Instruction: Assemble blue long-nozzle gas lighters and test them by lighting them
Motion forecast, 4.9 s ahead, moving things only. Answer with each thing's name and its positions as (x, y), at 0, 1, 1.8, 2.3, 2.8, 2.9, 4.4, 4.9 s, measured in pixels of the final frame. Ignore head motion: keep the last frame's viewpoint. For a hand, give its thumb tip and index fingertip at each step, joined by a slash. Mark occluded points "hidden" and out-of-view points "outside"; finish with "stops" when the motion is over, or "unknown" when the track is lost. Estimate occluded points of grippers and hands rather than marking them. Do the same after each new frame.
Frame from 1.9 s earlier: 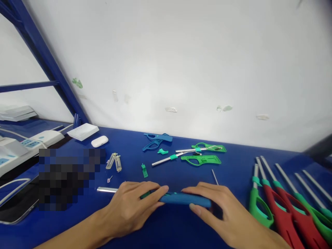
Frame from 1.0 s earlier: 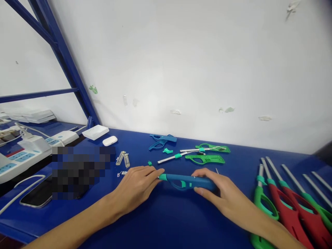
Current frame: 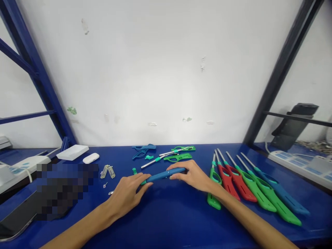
blue long-nozzle gas lighter: (154, 178) (158, 187) (159, 189) stops
small screwdriver with red and clear handle: (192, 172) (192, 172) (192, 172) (194, 179) (195, 174) (196, 170) (193, 158) (193, 158)
tiny silver screw: (113, 181) (113, 181) (119, 186) hidden hidden hidden (185, 179) (185, 179)
left hand: (151, 182)/(153, 178) (154, 197)/(151, 188) (116, 185)/(116, 180) (122, 186)/(122, 181) (152, 179)/(152, 180) (162, 179)/(161, 179) (188, 180)/(185, 176) (187, 179)/(184, 174)
right hand: (169, 177)/(168, 171) (175, 187)/(173, 179) (189, 164)/(193, 161) (190, 172)/(191, 166) (185, 167)/(185, 161) (185, 164)/(185, 158) (185, 160)/(186, 155) (186, 160)/(186, 155)

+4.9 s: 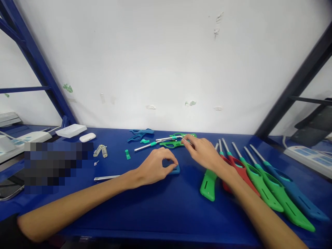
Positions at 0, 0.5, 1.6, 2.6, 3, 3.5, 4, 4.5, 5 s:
blue long-nozzle gas lighter: (147, 174) (148, 173) (130, 170) (135, 172) stops
small screwdriver with red and clear handle: (191, 145) (191, 145) (189, 144) (180, 147) (175, 150) (176, 150) (169, 151) stops
tiny silver screw: (177, 165) (177, 166) hidden hidden (165, 165) (165, 165) hidden hidden hidden
left hand: (179, 166)/(178, 161) (180, 169)/(179, 166) (160, 168)/(165, 162) (163, 173)/(167, 165) (164, 173)/(167, 165) (164, 173)/(166, 165) (165, 172)/(166, 165) (165, 173)/(166, 164) (167, 167)/(166, 161)
right hand: (181, 147)/(183, 141) (181, 147)/(183, 141) (181, 145)/(181, 141) (176, 146)/(175, 148) (170, 151)/(171, 152) (170, 151)/(171, 153) (165, 153)/(167, 154) (160, 154)/(162, 154) (161, 153)/(163, 152)

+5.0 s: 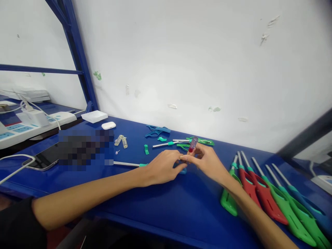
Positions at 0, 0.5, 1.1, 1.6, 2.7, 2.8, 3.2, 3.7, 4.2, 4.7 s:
right hand: (182, 154)/(183, 154) (196, 142)/(190, 135) (197, 142)/(193, 136) (196, 142)/(195, 140) (196, 142)/(190, 138) (194, 143)/(189, 140) (188, 145)/(187, 142) (190, 145)/(186, 141) (189, 147)/(187, 141) (192, 146)/(190, 142)

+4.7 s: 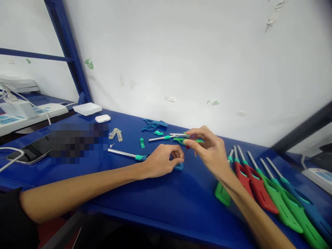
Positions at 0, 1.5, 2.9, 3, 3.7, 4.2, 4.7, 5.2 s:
small screwdriver with red and clear handle: (187, 147) (188, 147) (186, 146) (185, 144) (189, 146) (192, 146) (194, 145) hidden
left hand: (187, 161)/(185, 158) (187, 162)/(185, 160) (186, 162)/(184, 156) (185, 162)/(183, 157) (185, 161)/(184, 156) (185, 163)/(183, 156) (178, 165)/(184, 161) (177, 164)/(183, 162)
right hand: (188, 138)/(187, 134) (191, 136)/(184, 131) (180, 143)/(178, 140) (181, 142)/(179, 134) (191, 136)/(189, 134) (199, 133)/(197, 130) (185, 144)/(188, 145) (182, 155)/(183, 152)

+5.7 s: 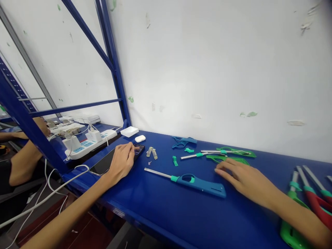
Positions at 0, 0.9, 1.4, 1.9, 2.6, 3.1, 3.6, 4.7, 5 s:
blue long-nozzle gas lighter: (187, 181) (187, 180) (196, 179) (204, 168) (204, 165) (205, 166) (212, 147) (207, 150) (205, 151)
left hand: (141, 150)/(139, 144) (177, 186)/(181, 183) (201, 186)/(200, 175) (202, 172)/(202, 163) (202, 170)/(202, 163) (203, 171)/(207, 164) (210, 173)/(215, 165) (223, 189)/(200, 145) (226, 199)/(199, 146)
right hand: (218, 171)/(217, 169) (216, 172)/(213, 172) (220, 173)/(219, 170) (227, 161)/(213, 165) (220, 169)/(217, 165) (221, 182)/(209, 165) (220, 163)/(216, 152) (212, 149)/(202, 153) (211, 149)/(202, 154)

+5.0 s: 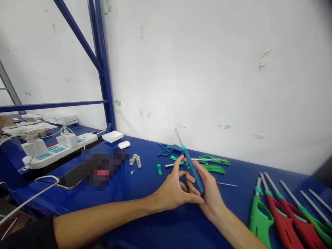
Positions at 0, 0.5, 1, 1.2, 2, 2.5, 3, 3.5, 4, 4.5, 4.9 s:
blue long-nozzle gas lighter: (189, 160) (188, 159) (186, 159) (185, 160) (183, 157) (186, 158) (186, 157) (186, 158) (186, 159) (192, 158) (205, 154)
left hand: (206, 210)/(183, 156) (204, 204)/(186, 157) (201, 203)/(185, 157) (201, 203)/(184, 157) (200, 203)/(186, 164) (199, 202)/(187, 161) (199, 207)/(188, 164) (198, 209)/(188, 166) (199, 204)/(189, 165) (201, 197)/(189, 158) (193, 179)/(193, 165)
right hand: (194, 159)/(185, 164) (189, 163)/(183, 164) (183, 168)/(179, 168) (183, 168)/(178, 169) (183, 168)/(180, 167) (186, 168)/(184, 172) (183, 170)/(180, 171) (183, 171)/(178, 171) (183, 168)/(178, 167) (191, 160)/(184, 161) (205, 153)/(197, 153)

